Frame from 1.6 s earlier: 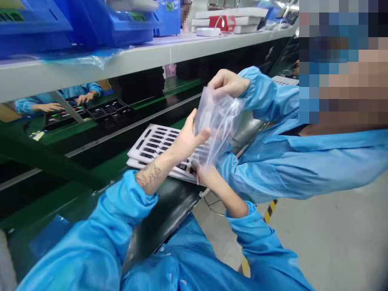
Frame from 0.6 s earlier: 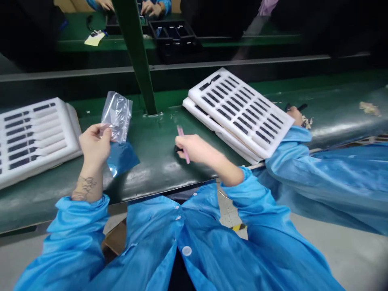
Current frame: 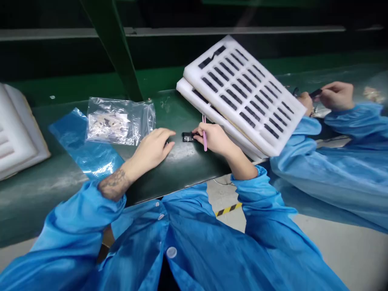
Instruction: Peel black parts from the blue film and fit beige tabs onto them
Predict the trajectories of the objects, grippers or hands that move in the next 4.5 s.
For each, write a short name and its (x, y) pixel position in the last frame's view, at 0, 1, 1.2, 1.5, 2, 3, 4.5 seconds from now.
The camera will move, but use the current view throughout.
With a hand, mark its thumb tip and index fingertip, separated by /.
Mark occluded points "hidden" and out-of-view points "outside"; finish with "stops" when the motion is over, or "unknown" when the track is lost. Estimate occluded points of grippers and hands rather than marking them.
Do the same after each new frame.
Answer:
pink tweezers: (204, 134) (214, 147) (211, 145) (211, 145) (212, 145) (211, 144) (216, 151)
matte black plastic strip: (189, 137) (178, 133) (170, 124) (176, 132) (185, 152) (184, 142) (184, 147)
black strip with shiny metal face: (189, 137) (193, 140) (194, 140) (195, 140) (194, 140) (195, 143) (194, 148)
left hand: (174, 143)/(176, 135) (175, 128)/(175, 124) (167, 119)/(165, 116) (172, 126)/(171, 122) (185, 152)/(188, 149) (189, 144)/(190, 140) (187, 152)/(188, 144)
right hand: (197, 137)/(203, 136) (200, 153)/(211, 151) (199, 148)/(207, 149) (200, 147)/(208, 149) (200, 147)/(208, 150) (200, 147)/(209, 149) (204, 147)/(214, 151)

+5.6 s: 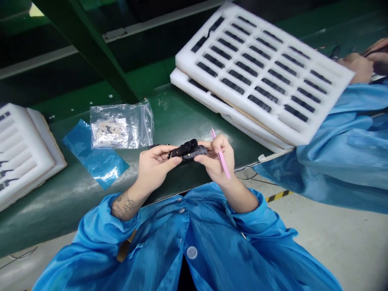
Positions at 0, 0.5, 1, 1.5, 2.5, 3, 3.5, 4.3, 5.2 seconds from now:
pink tweezers: (221, 153) (157, 180) (134, 170) (133, 157) outside outside (136, 2) (156, 106) outside
matte black plastic strip: (182, 149) (146, 178) outside outside outside hidden hidden hidden hidden
black strip with shiny metal face: (195, 153) (155, 172) outside outside outside hidden hidden hidden hidden
left hand: (182, 159)/(177, 149) (155, 187)/(157, 169) outside outside outside unknown
right hand: (192, 157)/(215, 150) (156, 179)/(175, 171) (144, 168)/(154, 164) (143, 155)/(154, 157) outside unknown

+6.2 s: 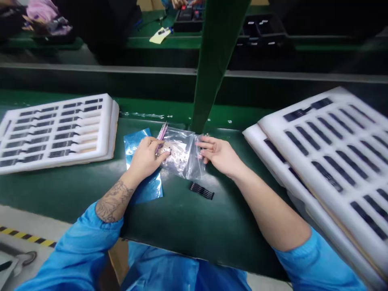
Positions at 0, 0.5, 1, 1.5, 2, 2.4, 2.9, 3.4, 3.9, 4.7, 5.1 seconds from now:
large clear zip bag of parts: (182, 154) (183, 154) (185, 152) (184, 149) (177, 145) stops
small clear bag of beige tabs: hidden hidden (191, 153) (198, 148) (246, 167) (236, 169) (218, 176) (230, 175) (231, 175) (233, 177) (234, 179)
left hand: (166, 152)/(163, 141) (166, 149)/(163, 142) (168, 149)/(165, 145) (159, 143)/(160, 143) (226, 178)/(215, 152) (222, 163)/(215, 160) (225, 177)/(211, 178) (228, 181)/(227, 180) (226, 181)/(226, 183) (227, 181)/(227, 182) (233, 182)/(226, 182)
right hand: (199, 152)/(198, 138) (199, 146)/(194, 143) (186, 159)/(184, 151) (198, 150)/(202, 148) (245, 172)/(254, 159) (249, 180)/(245, 166) (235, 178)/(240, 171) (231, 181)/(229, 179) (232, 183)/(234, 181) (234, 183)/(230, 183) (232, 184)/(234, 187)

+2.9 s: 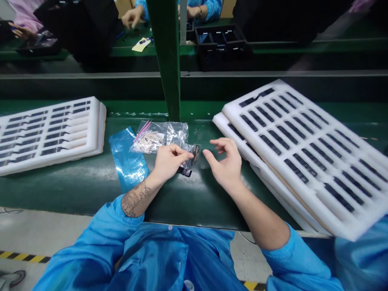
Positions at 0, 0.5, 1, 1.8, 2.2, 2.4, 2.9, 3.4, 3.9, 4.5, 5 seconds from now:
small clear bag of beige tabs: (190, 154) (199, 152) (199, 152) (200, 153) (201, 155) (201, 156) (200, 160) (198, 164) (202, 164) (199, 147) (199, 152)
left hand: (194, 154)/(186, 158) (198, 157)/(198, 158) (196, 158)/(198, 160) (196, 157)/(198, 159) (200, 157)/(197, 159) (199, 158)/(196, 160) (199, 162)/(196, 167) (193, 163)/(188, 169) (196, 161)/(191, 164) (193, 149)/(185, 150) (197, 153)/(191, 150)
right hand: (201, 153)/(206, 148) (198, 155)/(199, 156) (197, 156)/(202, 157) (198, 154)/(199, 159) (198, 157)/(202, 161) (201, 158)/(201, 163) (203, 163)/(206, 170) (205, 165)/(211, 171) (208, 157)/(205, 158) (211, 148)/(210, 147) (206, 154)/(204, 150)

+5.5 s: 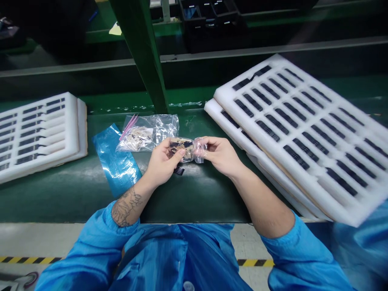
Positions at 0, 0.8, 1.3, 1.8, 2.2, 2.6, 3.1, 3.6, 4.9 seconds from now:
small clear bag of beige tabs: (189, 150) (186, 152) (186, 153) (187, 151) (187, 153) (186, 155) (189, 151) (167, 139) (187, 123)
left hand: (188, 150)/(183, 147) (190, 148)/(184, 146) (188, 150)/(185, 147) (189, 149)/(185, 146) (189, 151)/(185, 146) (190, 152)/(187, 148) (187, 149)/(183, 147) (168, 139)/(160, 131) (175, 173)/(176, 166)
right hand: (193, 155)/(194, 148) (190, 154)/(190, 145) (189, 156)/(192, 152) (191, 153)/(193, 150) (190, 154)/(196, 155) (191, 152)/(194, 155) (193, 149)/(197, 150) (198, 141)/(203, 144) (206, 134)/(199, 131)

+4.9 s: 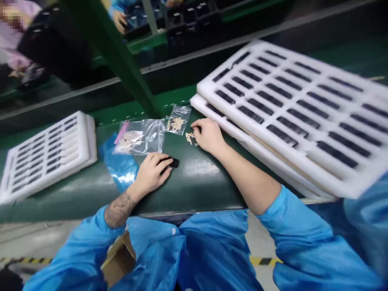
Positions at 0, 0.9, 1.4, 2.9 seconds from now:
ribbed black plastic strip: (172, 162) (158, 156) (164, 149) (145, 147)
left hand: (170, 167)/(172, 160) (169, 165)/(172, 157) (171, 153)/(173, 151) (168, 148)/(164, 141)
right hand: (196, 128)/(190, 126) (191, 137)/(190, 140) (191, 138)/(193, 132) (174, 146)/(180, 145)

